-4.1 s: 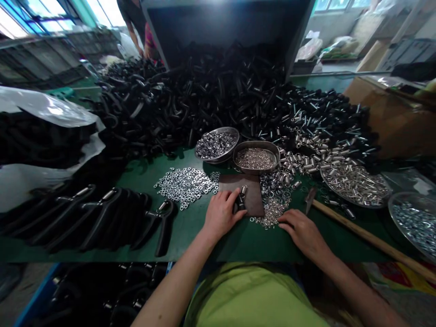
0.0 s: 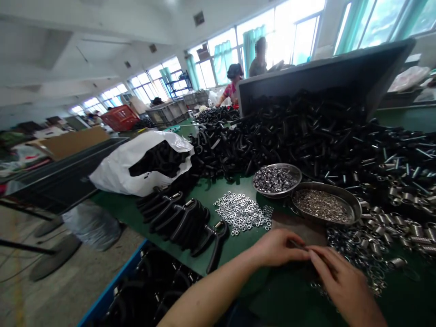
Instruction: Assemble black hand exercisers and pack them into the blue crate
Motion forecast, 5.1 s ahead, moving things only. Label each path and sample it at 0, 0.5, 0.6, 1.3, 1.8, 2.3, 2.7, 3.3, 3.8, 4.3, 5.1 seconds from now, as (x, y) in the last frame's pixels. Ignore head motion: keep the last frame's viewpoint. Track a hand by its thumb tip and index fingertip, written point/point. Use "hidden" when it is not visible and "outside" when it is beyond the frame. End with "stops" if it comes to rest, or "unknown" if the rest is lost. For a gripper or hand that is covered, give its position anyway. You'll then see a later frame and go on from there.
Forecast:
black exerciser handle with spring: (300, 247) (302, 253) (303, 255) (305, 262) (320, 285) (334, 295) (318, 287) (313, 308) (300, 255) (299, 260) (309, 253)
black hooked exerciser handle: hidden hidden (230, 173) (231, 177) (286, 252) (296, 268) (291, 268) (291, 280) (281, 234) (279, 234) (283, 241)
left hand: (315, 265)/(309, 252) (233, 180)/(238, 176) (228, 173)/(232, 169) (232, 176)/(233, 173) (319, 277)/(300, 244) (338, 305)/(308, 258) (321, 300)/(291, 232) (318, 320)/(299, 256) (298, 245)/(287, 222) (293, 242)/(282, 223) (323, 267)/(321, 269)

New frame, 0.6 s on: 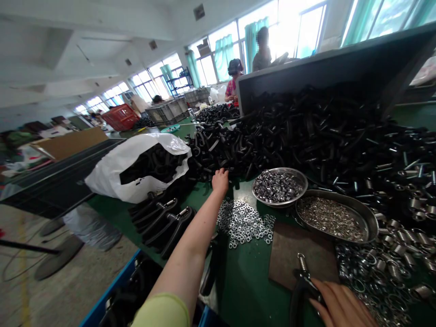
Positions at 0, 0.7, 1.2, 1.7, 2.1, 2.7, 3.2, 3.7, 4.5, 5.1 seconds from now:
black exerciser handle with spring: (309, 278) (311, 285) outside outside outside outside (306, 277) (304, 281) (317, 283) (303, 285)
black hooked exerciser handle: (228, 177) (228, 183) (290, 291) (303, 313) (296, 306) (296, 321) (283, 252) (281, 252) (286, 266) (284, 257)
left hand: (226, 178)/(230, 173) (230, 182)/(231, 177) outside/(307, 274) outside/(317, 295) outside/(295, 256) outside/(306, 287) (303, 266)/(290, 236) (297, 262)/(285, 237) (336, 307)/(333, 306) (288, 256)/(290, 258)

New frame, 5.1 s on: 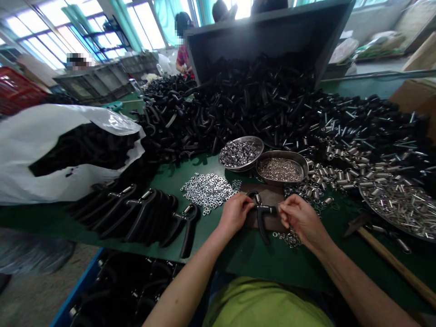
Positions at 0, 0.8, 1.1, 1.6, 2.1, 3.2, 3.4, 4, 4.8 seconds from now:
black exerciser handle with spring: (263, 220) (261, 219) (262, 221) (262, 222) (262, 231) (246, 214) (247, 213) (247, 214) (250, 209)
black hooked exerciser handle: (248, 205) (248, 201) (249, 202) (247, 207) (247, 214) (263, 216) (265, 217) (264, 222) (263, 223)
wooden-handled hammer: (390, 258) (390, 258) (390, 258) (390, 258) (387, 252) (410, 267) (401, 264) stops
left hand: (251, 204)/(253, 205) (255, 205)/(255, 206) (254, 207)/(254, 209) (246, 219)/(256, 204) (242, 230)/(255, 213) (265, 234)/(262, 218) (278, 248)/(279, 236) (307, 243)/(306, 242) (252, 221)/(249, 222)
right hand: (281, 205)/(284, 204) (255, 187)/(256, 190) (255, 189)/(256, 192) (273, 197)/(268, 189) (370, 248)/(370, 244) (375, 252)/(368, 238) (330, 239)/(326, 237) (323, 233)/(322, 234) (265, 196)/(265, 197)

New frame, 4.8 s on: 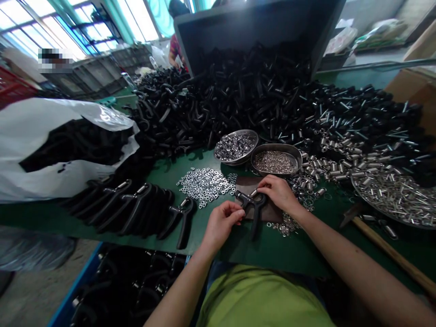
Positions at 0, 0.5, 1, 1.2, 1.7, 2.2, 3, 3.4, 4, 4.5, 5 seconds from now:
wooden-handled hammer: (385, 247) (385, 247) (385, 247) (385, 247) (385, 247) (385, 247) (385, 247) (385, 247) (378, 242) (295, 201) (294, 211)
left hand: (245, 212)/(242, 213) (244, 204)/(242, 205) (255, 203)/(254, 202) (255, 203)/(254, 202) (255, 203)/(253, 201) (255, 203)/(253, 201) (255, 203)/(254, 201) (255, 203)/(254, 200) (243, 216)/(254, 202) (243, 220)/(253, 203) (243, 219)/(243, 208)
right hand: (259, 188)/(259, 189) (258, 189)/(258, 189) (260, 189)/(259, 190) (260, 189)/(259, 190) (262, 188)/(261, 189) (259, 189)/(258, 190) (258, 189)/(258, 190) (263, 192)/(261, 188) (372, 243)/(365, 232) (294, 203)/(282, 182) (297, 212)/(284, 191)

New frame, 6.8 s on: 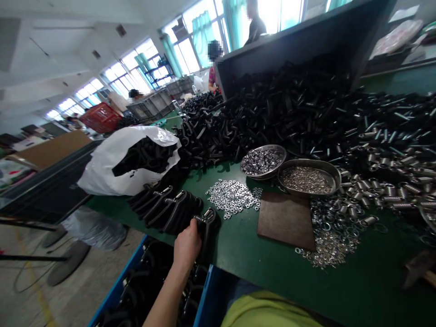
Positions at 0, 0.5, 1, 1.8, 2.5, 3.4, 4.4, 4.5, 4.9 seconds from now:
black exerciser handle: hidden hidden hidden (269, 225) (243, 237) (242, 226) (253, 212) (257, 231) (265, 254)
steel coil spring: hidden hidden hidden hidden hidden (375, 213) (316, 244) (308, 248) (290, 243)
left hand: (197, 234)/(197, 227) (196, 231)/(198, 223) (232, 215)/(233, 210) (282, 224)/(279, 219) (260, 232)/(255, 232) (248, 221)/(250, 218) (263, 215)/(262, 215) (273, 225)/(270, 224) (280, 238)/(278, 238)

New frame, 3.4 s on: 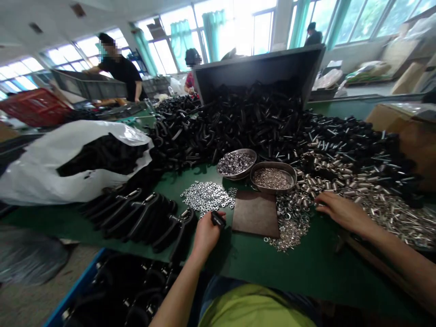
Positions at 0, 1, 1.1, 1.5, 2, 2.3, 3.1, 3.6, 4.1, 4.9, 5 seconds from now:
black exerciser handle: (217, 223) (227, 209) (230, 224) (237, 242) (238, 244) (246, 247) (257, 251) (259, 245) (263, 239) (242, 237) (243, 236)
steel coil spring: (317, 202) (276, 228) (271, 231) (257, 229) (260, 227) (268, 222) (271, 232) (267, 221) (256, 217) (240, 213) (239, 212)
adjustment screw with black knob: hidden hidden hidden hidden hidden hidden hidden hidden hidden (342, 169) (303, 191)
left hand: (223, 217)/(225, 215) (236, 210)/(235, 210) (244, 217)/(242, 217) (249, 226)/(248, 227) (251, 231)/(251, 230) (261, 238)/(259, 239) (271, 243)/(266, 250) (260, 220)/(270, 237) (276, 234)/(274, 243) (241, 215)/(244, 224) (240, 214)/(243, 224)
right hand: (318, 207)/(315, 205) (273, 230)/(273, 226) (266, 234)/(267, 228) (254, 231)/(255, 228) (260, 225)/(259, 222) (264, 227)/(261, 219) (310, 214)/(311, 214) (279, 223)/(276, 228) (269, 231)/(261, 234) (333, 169)/(333, 166) (305, 193)/(304, 185)

